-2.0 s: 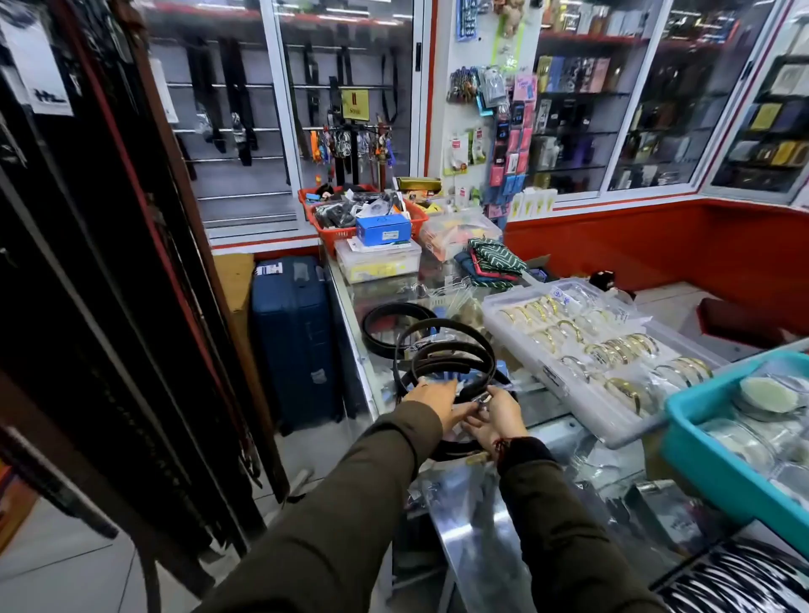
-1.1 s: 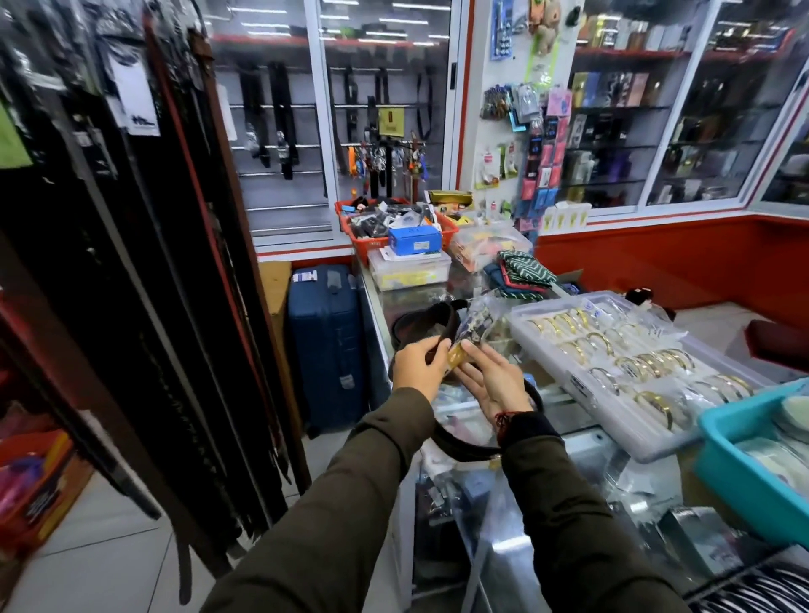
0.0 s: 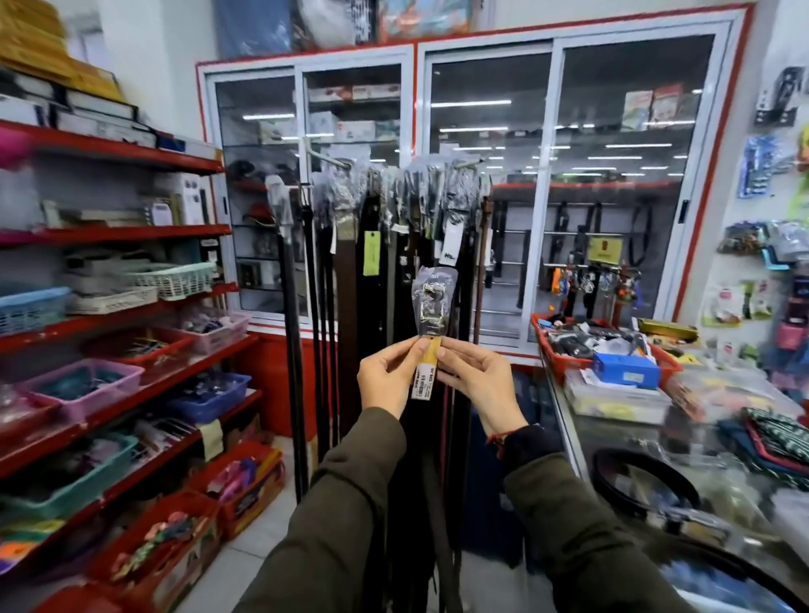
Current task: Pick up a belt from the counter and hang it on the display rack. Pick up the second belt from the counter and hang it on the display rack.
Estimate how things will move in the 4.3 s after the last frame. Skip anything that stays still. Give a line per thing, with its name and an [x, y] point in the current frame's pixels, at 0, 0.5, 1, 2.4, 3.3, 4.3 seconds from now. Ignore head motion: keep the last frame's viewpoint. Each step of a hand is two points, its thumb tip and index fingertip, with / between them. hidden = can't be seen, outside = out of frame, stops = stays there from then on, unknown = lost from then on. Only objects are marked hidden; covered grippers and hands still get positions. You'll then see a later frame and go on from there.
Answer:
dark brown belt with yellow barcode tag: [427, 436] [342, 339] [335, 322] [315, 356] stops
brown belt with yellow and white tag: [727, 579] [727, 579] [727, 579] [727, 579] [752, 611] [508, 479]
left hand: [425, 344]/[423, 340] [317, 224]/[315, 215] [294, 183]/[297, 183] [516, 500]/[515, 454] outside [550, 465]/[546, 447]
right hand: [441, 352]/[437, 340] [334, 225]/[335, 211] [317, 182]/[315, 181] [559, 508]/[588, 477] outside [563, 460]/[567, 435]

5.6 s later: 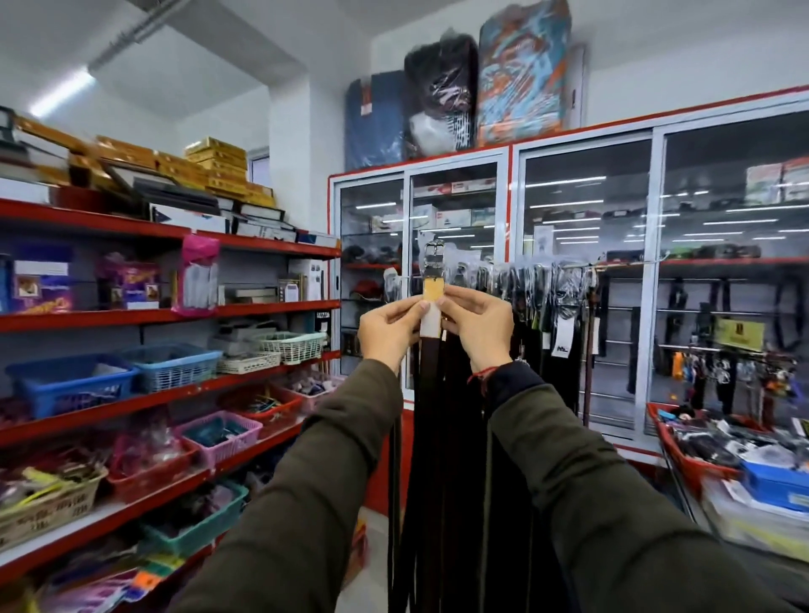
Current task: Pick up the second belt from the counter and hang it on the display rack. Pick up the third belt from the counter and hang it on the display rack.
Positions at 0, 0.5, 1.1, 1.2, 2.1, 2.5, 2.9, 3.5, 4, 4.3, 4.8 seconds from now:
brown belt with yellow and white tag: [430, 417] [430, 407] [460, 437] stops
black belt with silver buckle: outside outside outside outside outside outside outside outside [611, 546] [588, 469] [598, 426]
left hand: [426, 307]/[422, 303] [428, 322]/[425, 319] [472, 421]/[471, 384] [492, 449]/[491, 411] outside outside outside [701, 606]/[697, 592] [617, 468]/[606, 455] [595, 383]/[585, 370] [598, 331]/[584, 325]
right hand: [439, 304]/[443, 294] [441, 320]/[442, 309] [501, 414]/[509, 380] [520, 438]/[527, 404] outside outside outside [722, 604]/[725, 588] [633, 470]/[632, 448] [614, 384]/[614, 365] [615, 330]/[607, 326]

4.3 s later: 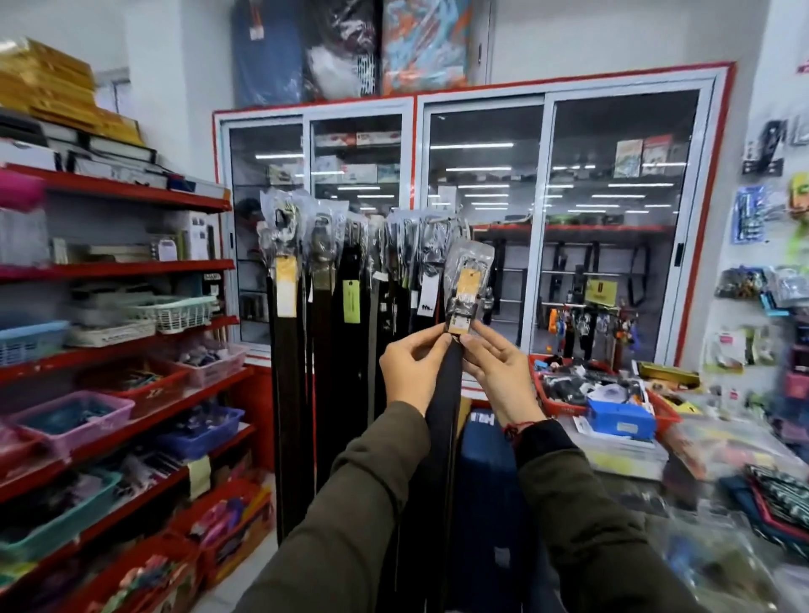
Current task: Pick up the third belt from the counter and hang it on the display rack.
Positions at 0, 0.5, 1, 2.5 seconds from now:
black belt with silver buckle: [442, 423] [454, 382] [437, 358] [437, 358]
left hand: [447, 340]/[441, 328] [452, 287]/[442, 282] [442, 280]/[423, 231] [274, 280]/[267, 233]
right hand: [464, 341]/[466, 322] [467, 286]/[463, 283] [476, 280]/[497, 247] [296, 282]/[298, 240]

